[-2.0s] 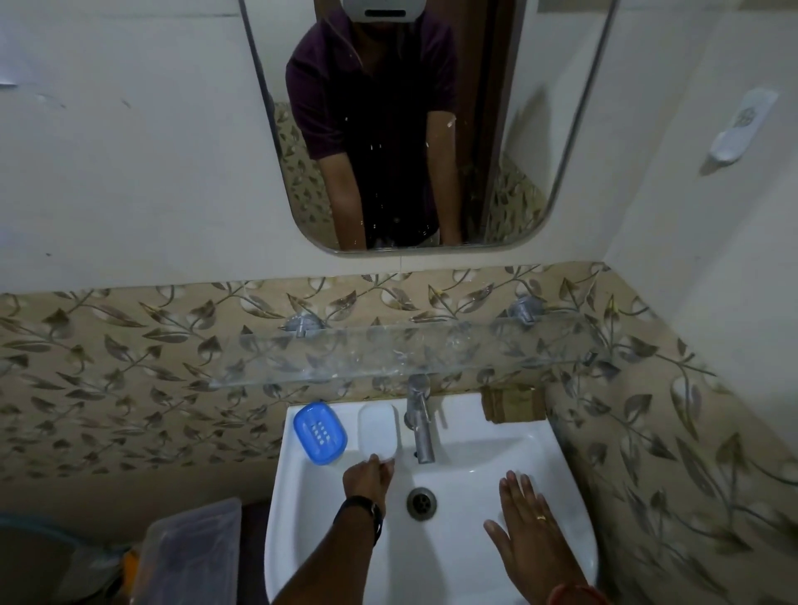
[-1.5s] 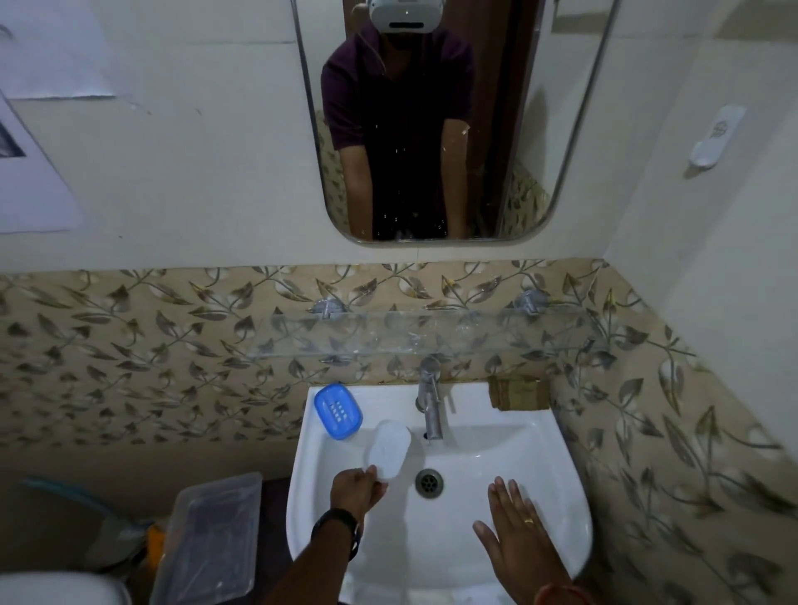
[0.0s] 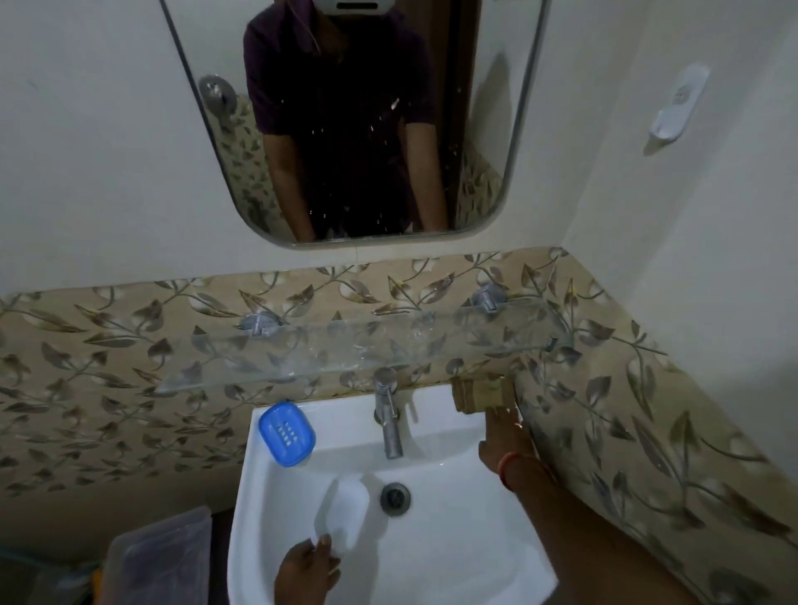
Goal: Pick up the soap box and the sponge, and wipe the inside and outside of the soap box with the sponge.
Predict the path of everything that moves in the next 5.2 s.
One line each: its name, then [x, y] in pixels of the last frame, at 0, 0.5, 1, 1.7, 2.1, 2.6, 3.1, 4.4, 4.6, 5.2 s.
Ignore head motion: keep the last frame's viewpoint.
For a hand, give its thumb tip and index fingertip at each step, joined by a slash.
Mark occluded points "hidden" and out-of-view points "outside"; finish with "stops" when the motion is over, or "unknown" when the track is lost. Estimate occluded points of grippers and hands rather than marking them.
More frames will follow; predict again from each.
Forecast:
white plastic soap box: [344, 513] [366, 520] [390, 528] [400, 530] [381, 525] [384, 491] [371, 494] [399, 522] [394, 493] [376, 472]
olive-brown sponge cloth: [483, 393] [475, 425] [464, 465] [416, 523] [387, 540] [387, 545] [375, 542] [411, 469] [394, 506] [400, 591]

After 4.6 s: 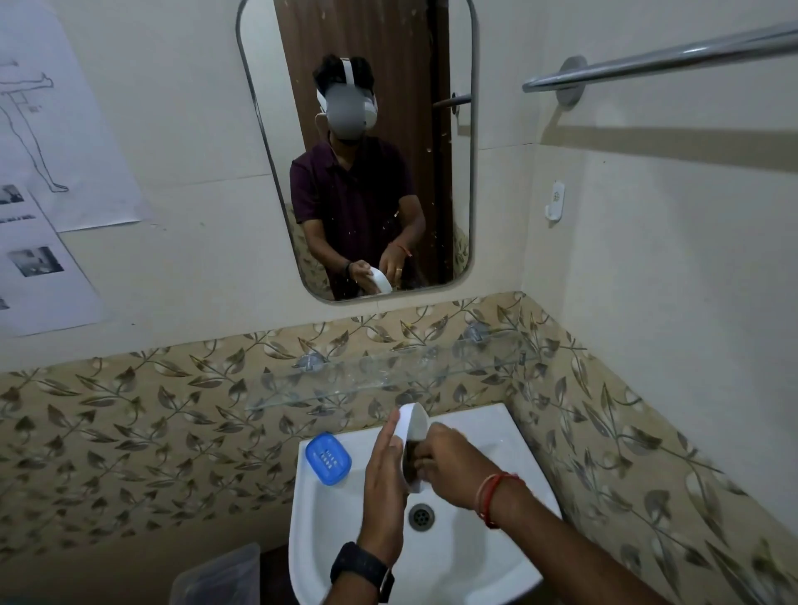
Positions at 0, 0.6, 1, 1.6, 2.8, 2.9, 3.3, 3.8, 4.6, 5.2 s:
white plastic soap box: [413, 439] [400, 425] [400, 419] [401, 426] [366, 473] [359, 436] [373, 449] [364, 429] [392, 467] [376, 451]
olive-brown sponge cloth: [414, 459] [420, 492] [410, 447] [403, 460] [369, 428] [363, 444] [374, 400] [375, 456] [409, 421] [391, 438]
left hand: [397, 435]/[400, 408] [385, 426]/[386, 397] [394, 423]/[392, 396] [386, 431]/[392, 407] [343, 437]/[349, 420] [340, 432]/[341, 416] [352, 428]/[352, 413] [354, 439]/[347, 423] [383, 451]/[374, 430] [376, 445]/[364, 423]
right hand: [421, 463]/[416, 452] [397, 464]/[389, 471] [403, 429]/[392, 425] [409, 459]/[403, 449] [398, 446]/[375, 405] [389, 465]/[365, 425] [401, 416]/[378, 380] [397, 480]/[376, 436] [416, 440]/[399, 408] [416, 461]/[393, 420]

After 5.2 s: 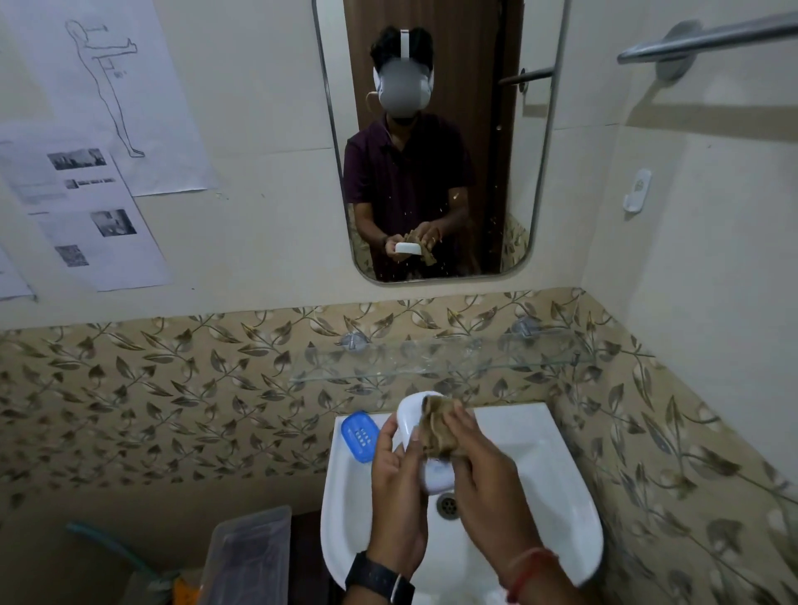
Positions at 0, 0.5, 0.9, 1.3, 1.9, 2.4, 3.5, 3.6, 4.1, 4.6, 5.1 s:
white plastic soap box: [421, 438] [418, 411] [419, 405] [439, 444] [443, 432] [437, 401] [468, 455] [468, 456] [444, 418] [435, 424] [427, 430]
olive-brown sponge cloth: [436, 427] [432, 450] [437, 437] [447, 407] [461, 407] [455, 450] [468, 400] [460, 402] [481, 430] [421, 404] [420, 391]
left hand: [421, 432]/[410, 408] [404, 422]/[404, 401] [409, 427]/[407, 400] [432, 440]/[434, 411] [437, 433]/[450, 406] [437, 427]/[449, 404] [460, 443]/[470, 434] [461, 442]/[469, 432] [431, 424]/[449, 412] [443, 444]/[457, 429] [436, 438]/[454, 431]
right hand: [461, 453]/[441, 409] [454, 473]/[428, 435] [452, 456]/[430, 422] [468, 434]/[454, 389] [471, 432]/[463, 388] [472, 470]/[460, 429] [489, 396]/[460, 385] [486, 402]/[454, 386] [484, 422]/[465, 411] [445, 433]/[421, 383] [438, 419]/[422, 373]

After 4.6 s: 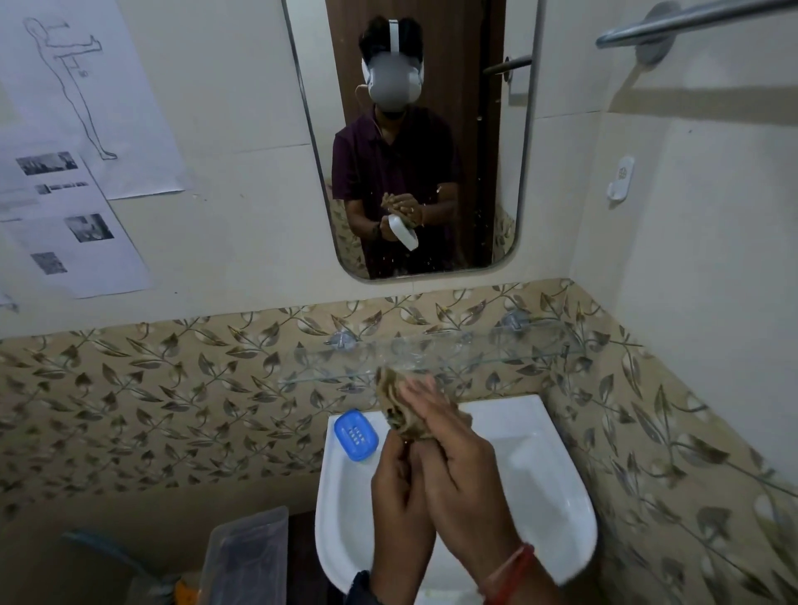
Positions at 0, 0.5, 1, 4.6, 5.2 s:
white plastic soap box: [418, 424] [410, 430] [393, 415] hidden hidden
olive-brown sponge cloth: [401, 404] [400, 392] [403, 394] hidden [436, 475]
left hand: [427, 444]/[440, 429] [420, 438]/[437, 430] [414, 434]/[432, 426] unknown
right hand: [428, 433]/[401, 383] [419, 420]/[401, 373] [422, 418]/[402, 377] unknown

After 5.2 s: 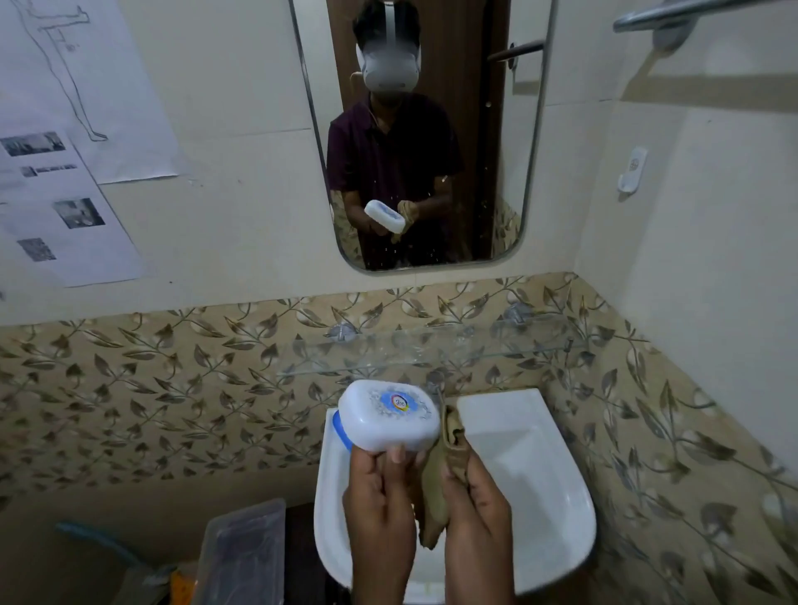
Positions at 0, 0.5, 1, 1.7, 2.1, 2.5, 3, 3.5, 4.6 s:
white plastic soap box: hidden [407, 449] [417, 445] [383, 452] [405, 481] [406, 458] [397, 456] [413, 456] [390, 454]
olive-brown sponge cloth: [444, 472] [432, 430] [489, 442] [430, 473] [450, 459] [424, 518] [425, 508] [500, 455] [408, 482]
right hand: [433, 468]/[439, 426] [450, 447]/[435, 411] [492, 438]/[462, 407] [434, 507]/[427, 450] [442, 478]/[443, 431] [446, 525]/[415, 478] [461, 509]/[416, 488] [515, 437]/[502, 407] [394, 494]/[380, 491]

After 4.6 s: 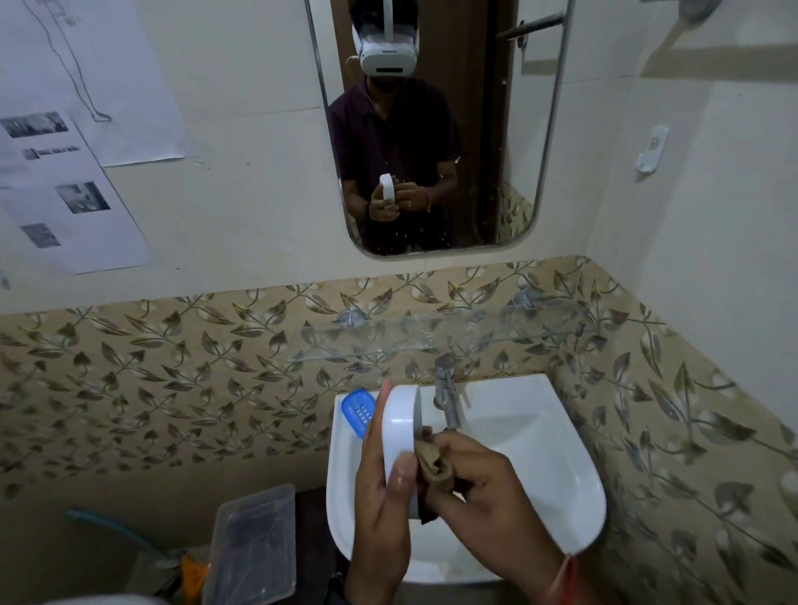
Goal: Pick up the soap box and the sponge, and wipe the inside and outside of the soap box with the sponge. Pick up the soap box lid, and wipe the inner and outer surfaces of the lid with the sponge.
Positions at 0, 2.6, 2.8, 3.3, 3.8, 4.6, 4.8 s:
white plastic soap box: [401, 439] [410, 408] stops
blue slotted soap box lid: [359, 412] [359, 412] hidden hidden hidden [455, 462] [459, 457]
olive-brown sponge cloth: [433, 464] hidden hidden hidden hidden [480, 447] [487, 441]

